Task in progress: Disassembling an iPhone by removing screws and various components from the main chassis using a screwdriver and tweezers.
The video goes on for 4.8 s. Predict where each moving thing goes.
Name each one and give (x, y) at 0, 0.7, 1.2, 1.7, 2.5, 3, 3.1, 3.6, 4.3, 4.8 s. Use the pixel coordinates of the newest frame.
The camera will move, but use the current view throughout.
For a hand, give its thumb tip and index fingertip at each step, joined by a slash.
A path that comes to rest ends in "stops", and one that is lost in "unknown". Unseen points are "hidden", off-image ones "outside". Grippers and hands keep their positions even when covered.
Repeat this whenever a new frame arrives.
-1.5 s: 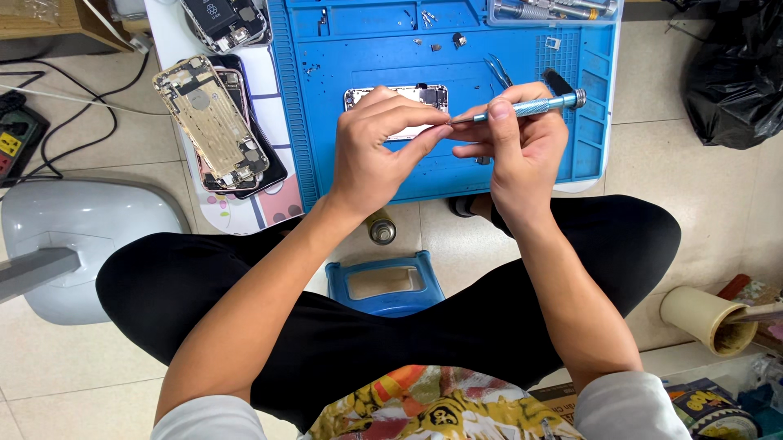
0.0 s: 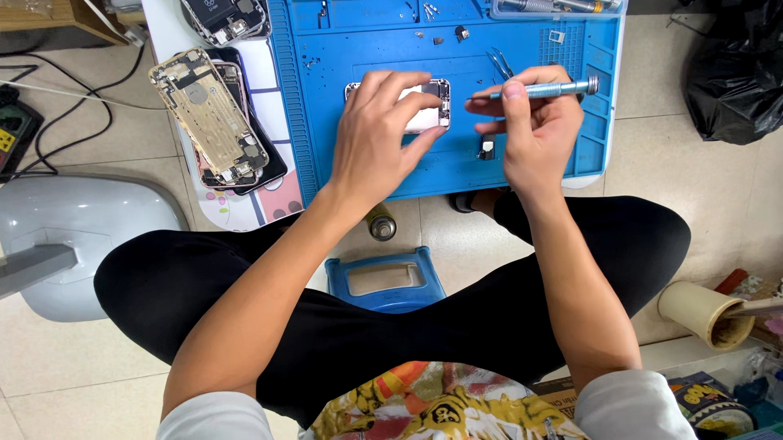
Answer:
blue metal precision screwdriver: (541, 90) (487, 86) (483, 86) (478, 87) (475, 84) (461, 78) (462, 76) (470, 86) (481, 89) (478, 90)
right hand: (510, 81)/(509, 85) (460, 88)/(466, 90) (453, 89)/(461, 88) (450, 86)/(457, 88) (462, 81)/(474, 74) (455, 78)/(460, 73) (451, 74)/(466, 71) (461, 84)/(462, 73) (461, 90)/(480, 84) (456, 92)/(479, 84)

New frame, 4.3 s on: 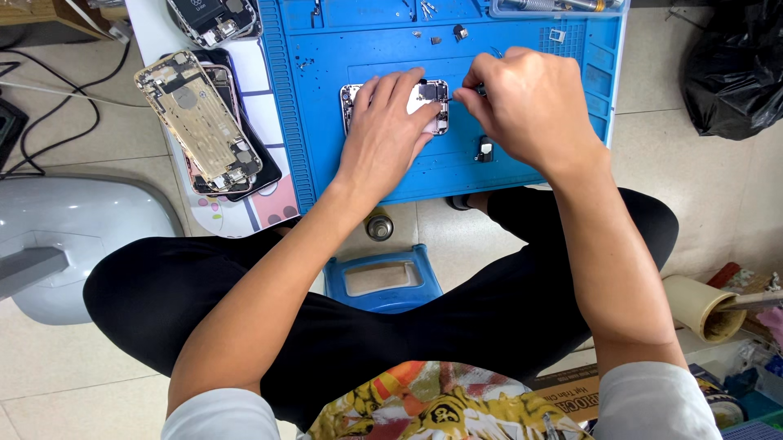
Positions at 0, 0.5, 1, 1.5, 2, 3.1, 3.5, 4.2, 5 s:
blue metal precision screwdriver: (481, 90) (478, 92) (477, 90) (464, 95) (481, 95) (576, 114) (578, 110) (567, 116) (564, 109)
left hand: (428, 133)/(438, 103) (428, 132)/(438, 106) (428, 133)/(439, 113) (431, 131)/(440, 118) (426, 133)/(439, 110) (429, 139)/(434, 128) (414, 155)/(414, 167) (431, 159)/(427, 155) (428, 103)/(442, 117)
right hand: (460, 91)/(480, 85) (456, 93)/(478, 85) (453, 94)/(471, 87) (452, 100)/(469, 90) (462, 95)/(473, 83) (557, 96)/(549, 107) (561, 92)/(551, 101) (546, 98)/(540, 103) (547, 89)/(540, 96)

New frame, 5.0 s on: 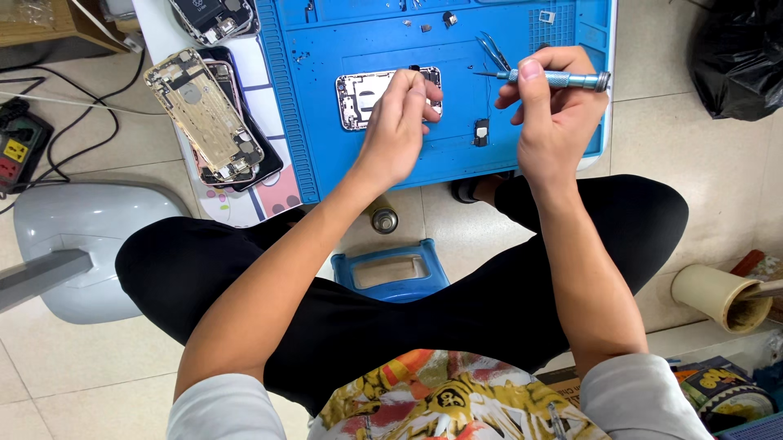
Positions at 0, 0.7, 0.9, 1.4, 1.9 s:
blue metal precision screwdriver: (548, 78) (510, 85) (516, 84) (527, 95) (523, 94)
left hand: (418, 84)/(434, 98) (441, 94)/(451, 121) (442, 89)/(458, 108) stops
right hand: (530, 60)/(525, 68) (498, 67)/(484, 80) (512, 67)/(486, 73) (494, 79)/(495, 85) (487, 80)/(490, 85)

